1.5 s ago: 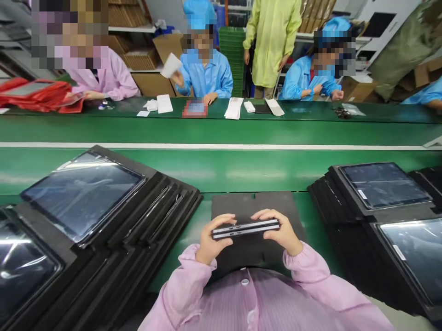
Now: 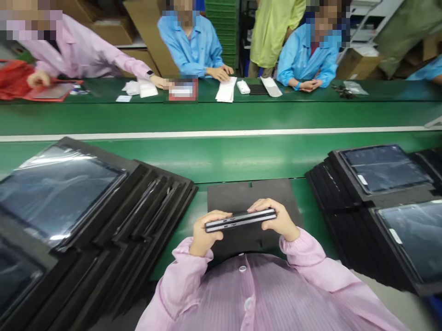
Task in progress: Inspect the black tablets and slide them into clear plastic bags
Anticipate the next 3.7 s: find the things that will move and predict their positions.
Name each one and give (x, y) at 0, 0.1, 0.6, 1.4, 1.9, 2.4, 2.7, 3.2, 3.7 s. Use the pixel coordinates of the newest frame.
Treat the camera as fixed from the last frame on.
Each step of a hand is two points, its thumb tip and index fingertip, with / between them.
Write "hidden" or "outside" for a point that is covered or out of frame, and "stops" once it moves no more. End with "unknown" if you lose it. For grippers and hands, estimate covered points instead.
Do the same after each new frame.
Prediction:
black tablet: (240, 218) (246, 216) (264, 202) (270, 206) (234, 272) outside outside outside outside
black tablet: (240, 223) (246, 221) (265, 207) (271, 212) (237, 280) outside outside outside outside
left hand: (226, 240)/(229, 219) (229, 237)/(232, 218) (262, 215)/(253, 207) (269, 218)/(260, 212) (260, 287)/(241, 256) outside/(241, 303) outside/(242, 313) outside outside
right hand: (262, 231)/(258, 213) (264, 227)/(260, 210) (288, 204)/(279, 196) (295, 206)/(283, 197) (265, 315)/(255, 298) outside outside outside outside

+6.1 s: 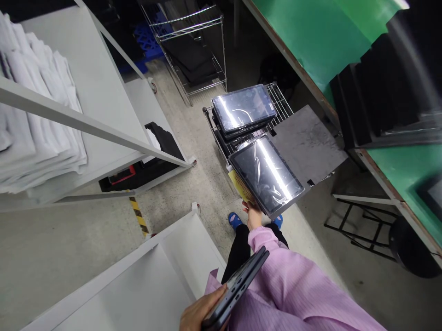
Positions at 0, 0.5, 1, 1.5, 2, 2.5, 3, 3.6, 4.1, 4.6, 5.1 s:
black tablet: hidden hidden (237, 289) (336, 291) hidden hidden hidden hidden hidden outside (376, 225)
black tablet: hidden hidden (233, 285) (330, 280) hidden hidden outside hidden hidden outside (351, 270)
right hand: (250, 196)/(247, 197) (249, 195)/(247, 194) (247, 195)/(247, 193) (321, 257)/(320, 252) unknown

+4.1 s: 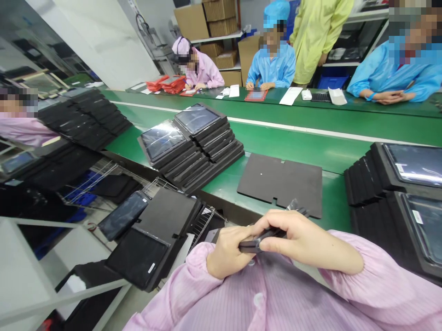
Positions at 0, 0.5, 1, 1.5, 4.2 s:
black tablet: (257, 246) (207, 235) (135, 263) (138, 216) hidden
black tablet: (255, 241) (220, 219) (122, 315) (102, 271) (282, 163)
left hand: (261, 243)/(264, 236) (211, 231)/(208, 228) (112, 317)/(119, 307) (94, 273)/(111, 272) (277, 152)/(282, 165)
right hand: (259, 244)/(254, 241) (238, 217)/(243, 198) (170, 234)/(174, 234) (159, 209)/(161, 204) (293, 123)/(296, 107)

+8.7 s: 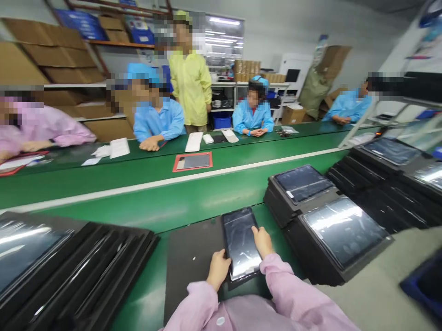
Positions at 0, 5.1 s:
black tablet: (242, 244) (31, 269)
dark gray foam tray: (211, 262) outside
clear plastic bag: (242, 244) (31, 269)
right hand: (251, 228)/(253, 230) (29, 244)/(54, 234)

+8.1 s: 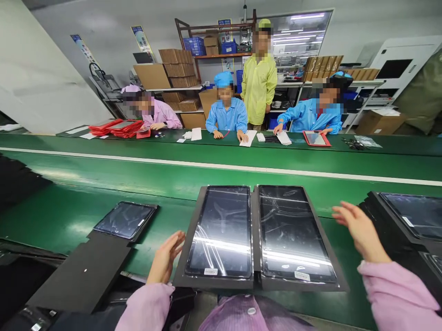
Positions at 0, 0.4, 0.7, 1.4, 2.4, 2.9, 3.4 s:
stack of foam trays with tablets: (257, 237) (255, 241) (258, 246) (249, 233) stops
clear plastic film with white label: (222, 230) (226, 234) (224, 238) (220, 225) (218, 233) (242, 210) (242, 210)
clear plastic film with white label: (294, 232) (286, 241) (286, 223) (286, 223) (286, 223) (290, 228) hidden
left hand: (179, 227)/(182, 227) (203, 220)/(201, 201) (201, 219)/(193, 203) (211, 194)/(211, 183) (230, 207)/(235, 194) (282, 280)/(275, 278) unknown
right hand: (333, 204)/(330, 203) (246, 187)/(243, 187) (241, 205)/(240, 212) (233, 239)/(221, 243) (302, 195)/(294, 195) (309, 196)/(302, 188) (335, 196)/(330, 195)

